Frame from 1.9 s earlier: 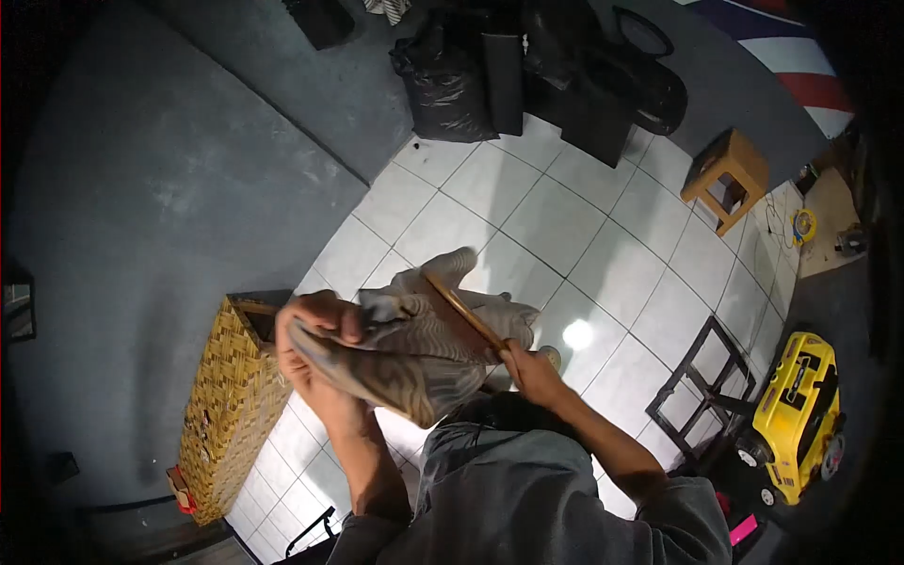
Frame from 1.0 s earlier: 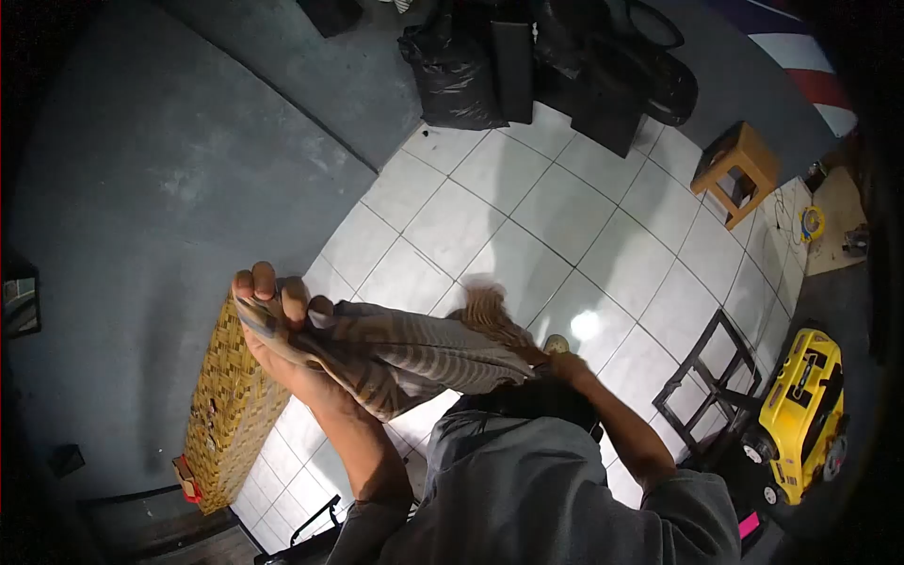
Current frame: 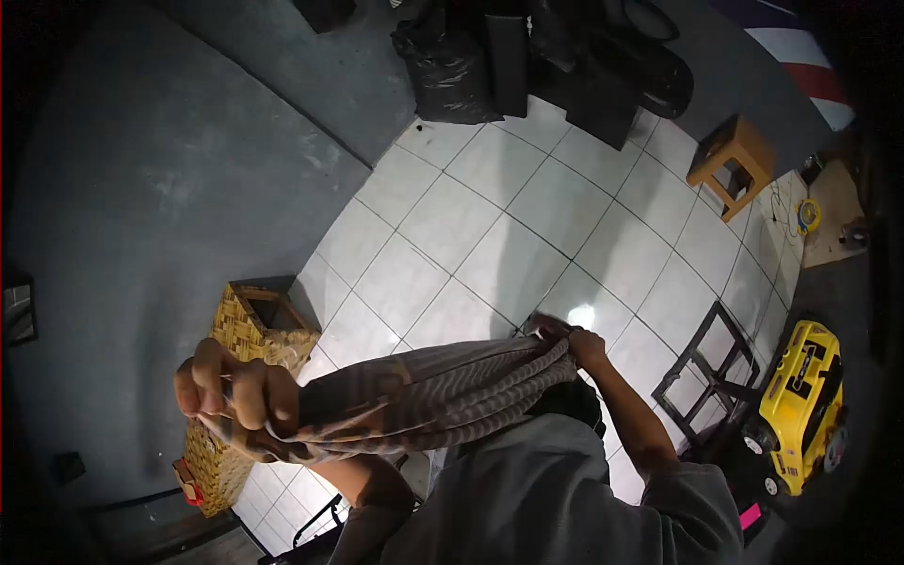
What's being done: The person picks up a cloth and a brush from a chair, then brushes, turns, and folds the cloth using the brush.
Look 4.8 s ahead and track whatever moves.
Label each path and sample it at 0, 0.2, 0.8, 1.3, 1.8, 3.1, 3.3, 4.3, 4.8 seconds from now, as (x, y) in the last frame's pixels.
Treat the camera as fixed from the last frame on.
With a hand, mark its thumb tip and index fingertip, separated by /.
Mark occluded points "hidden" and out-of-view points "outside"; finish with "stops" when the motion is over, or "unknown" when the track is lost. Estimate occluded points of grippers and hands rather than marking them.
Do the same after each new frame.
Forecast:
grey and gold patterned cloth: (417, 400) (440, 379) (380, 350) (380, 347) (432, 339) (390, 326) (430, 299) (478, 317) (495, 350)
wooden brush with brown bristles: (551, 328) (490, 284) (547, 325) (475, 324) (522, 242) (560, 328) (548, 251) (540, 252) (538, 303)
left hand: (181, 407)/(194, 410) (250, 400)/(264, 404) (272, 328)/(253, 307) (307, 311)/(303, 300) (355, 305)/(359, 268) (263, 292)/(269, 267) (340, 274)/(334, 248) (480, 359)/(464, 349) (425, 346)/(419, 324)
right hand: (568, 349)/(573, 339) (537, 321)/(540, 317) (565, 347)/(570, 346) (515, 350)/(517, 346) (535, 316)/(522, 323) (566, 346)/(574, 353) (561, 320)/(547, 327) (503, 341)/(520, 337) (581, 330)/(589, 319)

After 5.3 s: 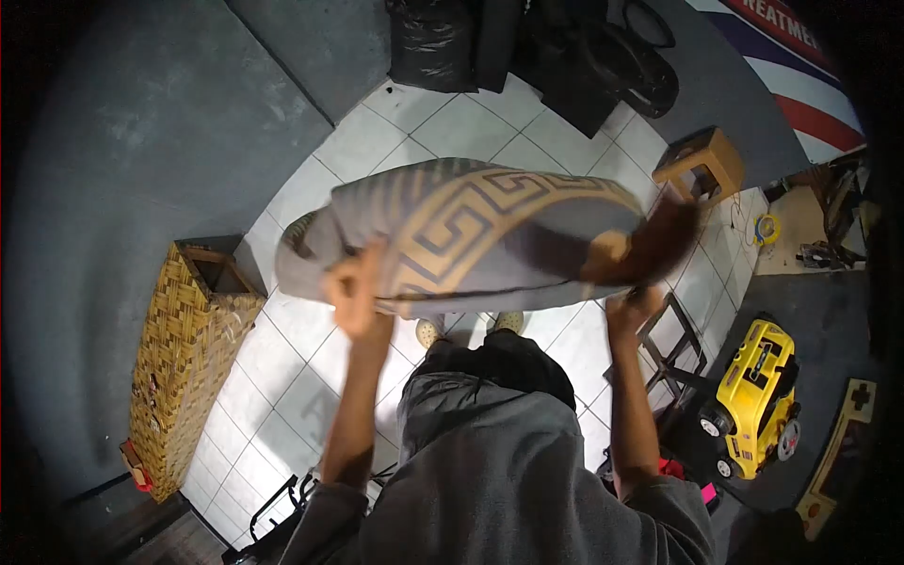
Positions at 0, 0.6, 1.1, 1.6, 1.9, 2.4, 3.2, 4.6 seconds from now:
grey and gold patterned cloth: (473, 237) (472, 259) (453, 302) (491, 282) (503, 282) (484, 302) (446, 327) (439, 262)
wooden brush with brown bristles: (658, 247) (631, 169) (502, 296) (624, 169) (600, 183) (576, 267) (495, 292) (536, 308)
left hand: (393, 279)/(380, 245) (364, 266)/(340, 205) (386, 336)/(390, 318) (466, 328)/(449, 300) (466, 301)/(474, 297) (438, 265)/(439, 253) (421, 376)/(417, 340) (403, 358)/(407, 346)
right hand: (608, 269)/(620, 262) (607, 247)/(611, 238) (538, 345)/(532, 338) (574, 289)/(552, 252) (561, 297)/(547, 265) (569, 321)/(566, 320) (529, 355)/(524, 346) (569, 350)/(563, 341)

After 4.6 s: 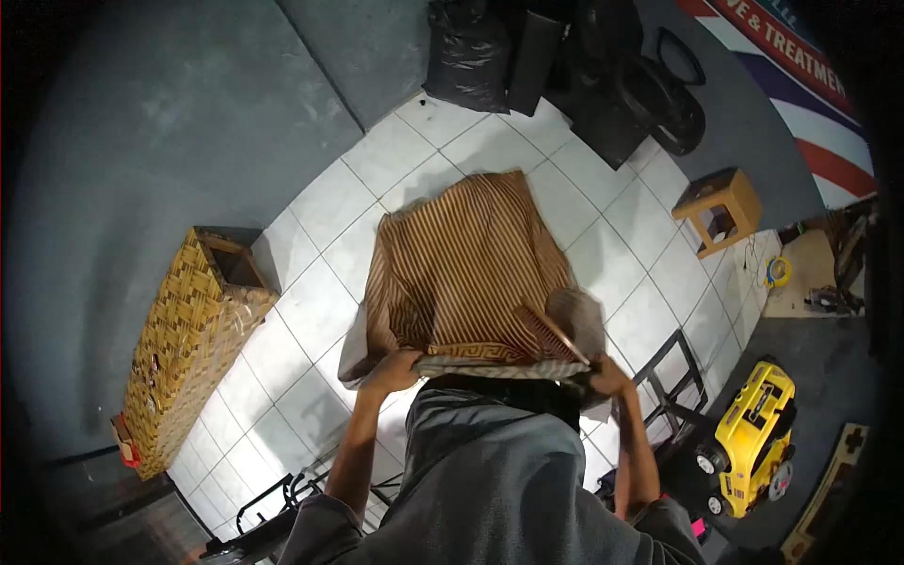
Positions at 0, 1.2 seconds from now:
grey and gold patterned cloth: (466, 282) (484, 330)
wooden brush with brown bristles: (554, 336) (567, 278)
left hand: (421, 373)/(426, 362) (421, 299)/(420, 278)
right hand: (581, 379)/(577, 371) (586, 328)/(582, 318)

